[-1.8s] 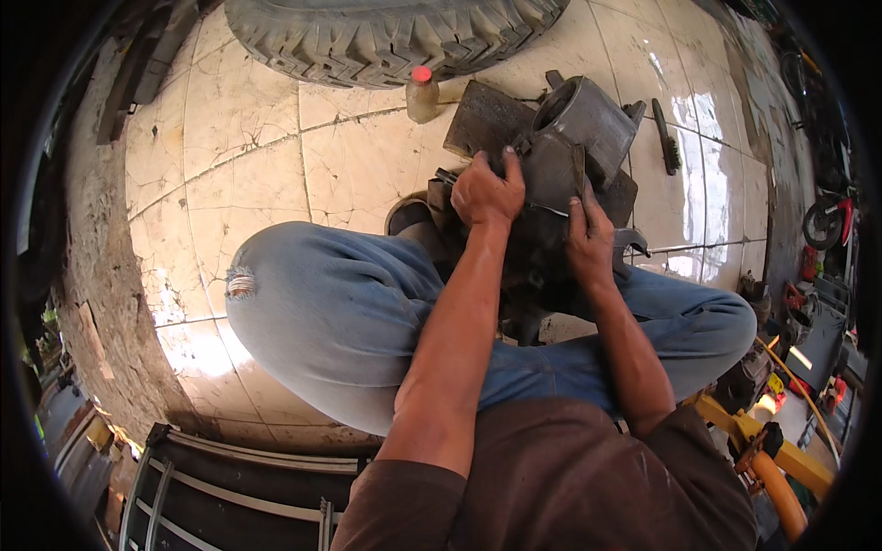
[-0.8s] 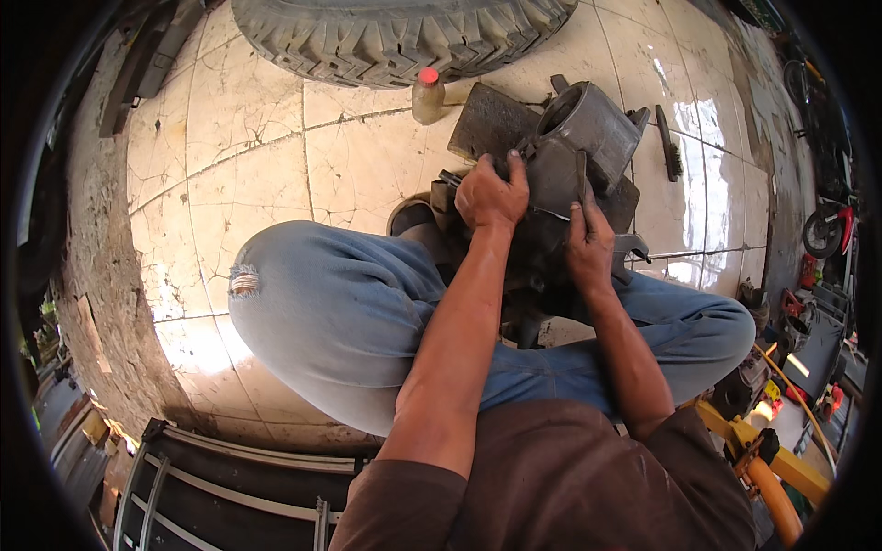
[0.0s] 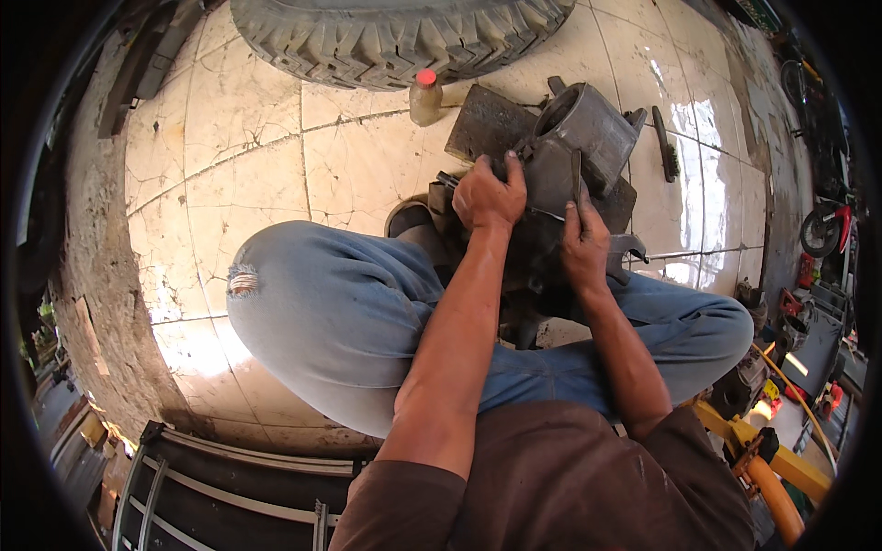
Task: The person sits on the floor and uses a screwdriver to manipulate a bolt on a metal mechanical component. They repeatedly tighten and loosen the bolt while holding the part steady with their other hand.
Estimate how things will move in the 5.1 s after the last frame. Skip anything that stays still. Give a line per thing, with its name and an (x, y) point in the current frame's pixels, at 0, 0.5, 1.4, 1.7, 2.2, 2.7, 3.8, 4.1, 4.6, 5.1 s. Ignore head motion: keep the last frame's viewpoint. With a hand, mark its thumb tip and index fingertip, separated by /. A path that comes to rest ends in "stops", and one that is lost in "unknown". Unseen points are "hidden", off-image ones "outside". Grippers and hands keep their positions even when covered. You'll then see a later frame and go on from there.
flat metal scraper: (576, 175) (576, 175) (577, 173) (573, 173) (576, 173) (627, 182) (593, 187) (592, 187) (588, 183) (584, 175)
right hand: (571, 207)/(577, 185) (572, 205)/(578, 183) (571, 203)/(576, 183) (569, 202)/(574, 181) (568, 198)/(573, 177) (615, 205)/(609, 199) (591, 204)/(594, 192) (591, 206)/(595, 193) (590, 208)/(593, 191) (587, 202)/(591, 185)

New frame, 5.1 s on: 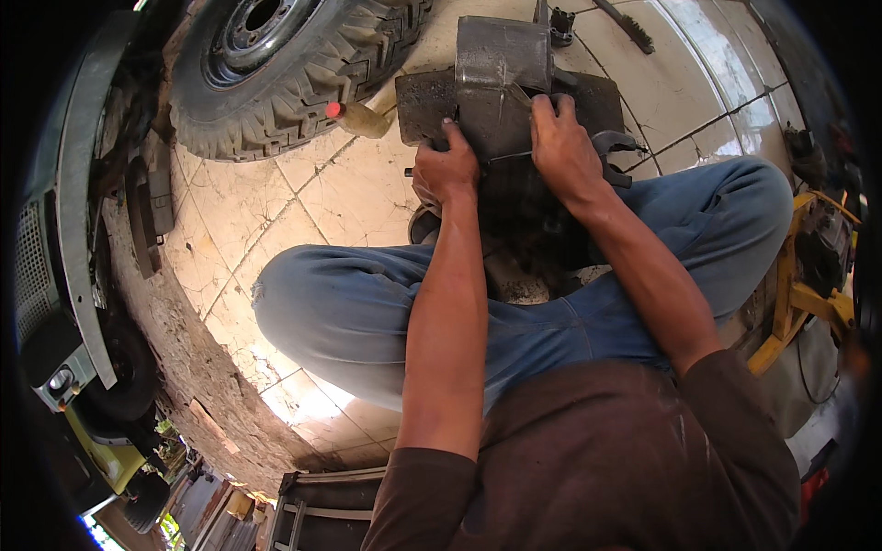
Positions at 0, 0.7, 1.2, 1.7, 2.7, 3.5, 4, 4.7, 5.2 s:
right hand: (542, 123)/(538, 104) (545, 127)/(544, 108) (542, 125)/(538, 100) (535, 117)/(539, 97) (535, 118)/(536, 101) (536, 113)/(538, 98) (532, 114)/(532, 94) stops

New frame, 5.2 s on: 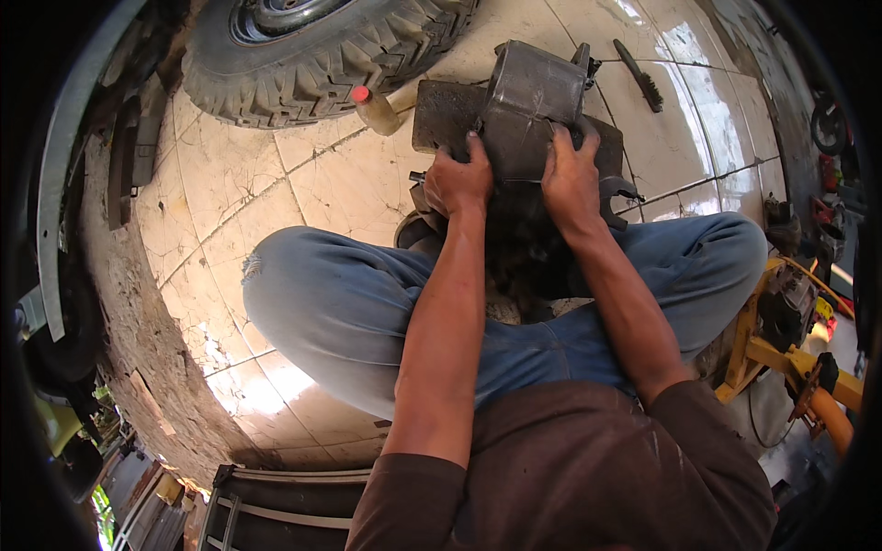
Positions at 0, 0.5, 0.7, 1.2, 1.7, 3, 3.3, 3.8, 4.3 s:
flat metal scraper: (550, 132) (546, 131) (548, 132) (557, 133) (553, 132) (573, 137) (570, 136) (555, 132) (558, 133)
right hand: (555, 147)/(556, 124) (552, 147)/(552, 126) (555, 146)/(555, 124) (557, 146)/(559, 123) (557, 149)/(558, 125) (574, 151)/(581, 129) (564, 150)/(570, 129) (555, 146)/(560, 125) (559, 149)/(561, 128)

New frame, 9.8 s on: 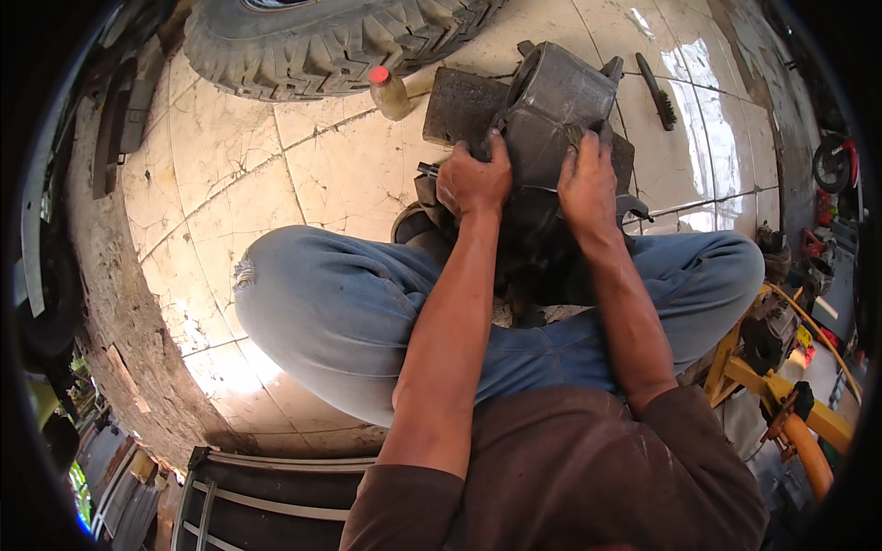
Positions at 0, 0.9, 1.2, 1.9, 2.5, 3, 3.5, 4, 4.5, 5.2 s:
flat metal scraper: (573, 138) (575, 139) (572, 138) (570, 140) (568, 140) (572, 142) (571, 137) (681, 74) (592, 115) (562, 131)
dark rag: (478, 147) (478, 150) (476, 149) (477, 152) (475, 151) (478, 152) (472, 147) (464, 140) (470, 131) (485, 135)
left hand: (494, 135)/(467, 151) (494, 136)/(466, 151) (492, 136)/(462, 151) (493, 138)/(464, 152) (492, 137)/(465, 151) (494, 137)/(464, 152) (489, 136)/(460, 151) (467, 126)/(447, 139) (487, 140)/(472, 120) (514, 144)/(485, 129)
right hand: (572, 152)/(582, 135) (570, 154)/(580, 137) (569, 154)/(578, 137) (570, 153)/(578, 134) (570, 153)/(577, 135) (572, 154)/(578, 133) (570, 153)/(576, 133) (689, 98)/(681, 76) (603, 131)/(605, 111) (568, 152)/(574, 141)

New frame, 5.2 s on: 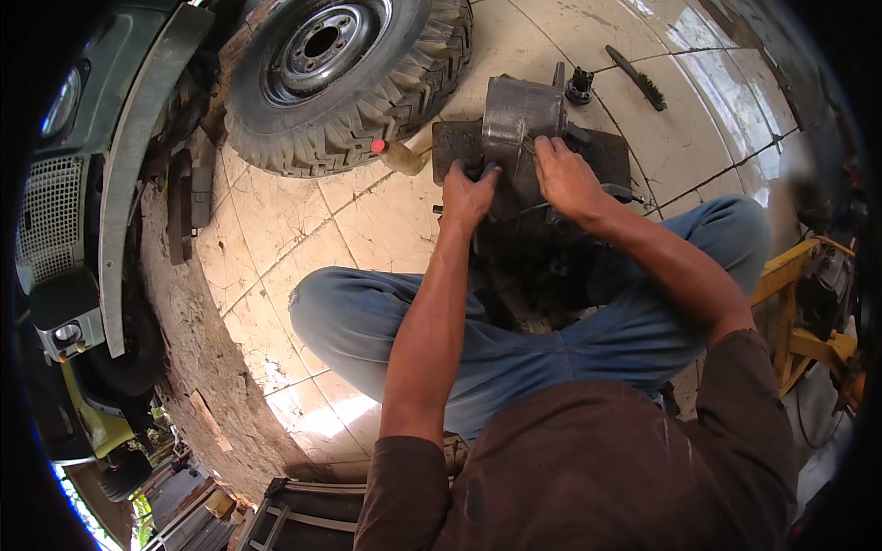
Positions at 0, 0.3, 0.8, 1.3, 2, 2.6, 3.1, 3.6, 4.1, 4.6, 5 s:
flat metal scraper: (531, 146) (530, 147) (562, 95) (583, 82) (581, 87) (570, 95) (547, 127) stops
thin metal screwdriver: (539, 207) (539, 207) (539, 207) (539, 207) (539, 207) (539, 207) (539, 207) (543, 197) (480, 150) stops
dark rag: (474, 169) (471, 168) (478, 184) (477, 156) (444, 166) (467, 178) (502, 188) (490, 193) (484, 162) stops
left hand: (496, 170)/(475, 164) (497, 166)/(475, 163) (495, 193)/(470, 170) (493, 169)/(476, 146) (449, 157)/(433, 159) (480, 181)/(476, 174) (507, 196)/(494, 177) (524, 218)/(521, 208) (509, 155)/(504, 151) (498, 152)/(492, 149) (494, 153)/(487, 152)
right hand: (542, 162)/(545, 151) (543, 161)/(546, 150) (564, 106)/(575, 102) (589, 96)/(593, 81) (588, 100)/(592, 87) (580, 113)/(581, 99) (559, 142)/(558, 121) stops

